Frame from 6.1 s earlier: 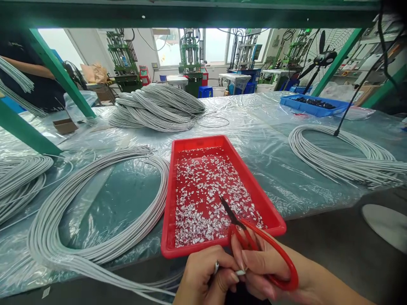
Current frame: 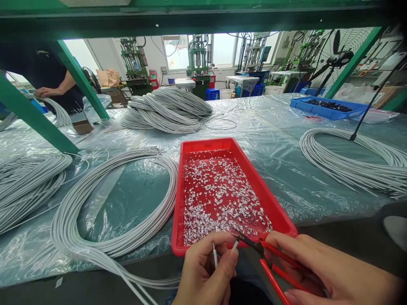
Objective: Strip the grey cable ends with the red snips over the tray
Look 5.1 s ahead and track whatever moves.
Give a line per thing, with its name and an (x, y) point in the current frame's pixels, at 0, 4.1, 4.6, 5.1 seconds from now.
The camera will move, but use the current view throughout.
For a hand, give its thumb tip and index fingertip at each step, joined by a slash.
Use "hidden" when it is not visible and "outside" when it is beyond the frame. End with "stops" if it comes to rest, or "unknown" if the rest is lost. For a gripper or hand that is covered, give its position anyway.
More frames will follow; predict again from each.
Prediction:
red-handled snips: (268, 256) (269, 236) (267, 243) (267, 242)
left hand: (239, 246)/(236, 239) (250, 266)/(249, 272) (246, 262)/(241, 271) (231, 252)/(240, 267)
right hand: (282, 290)/(263, 262) (250, 258)/(249, 255) (237, 277)/(241, 256) unknown

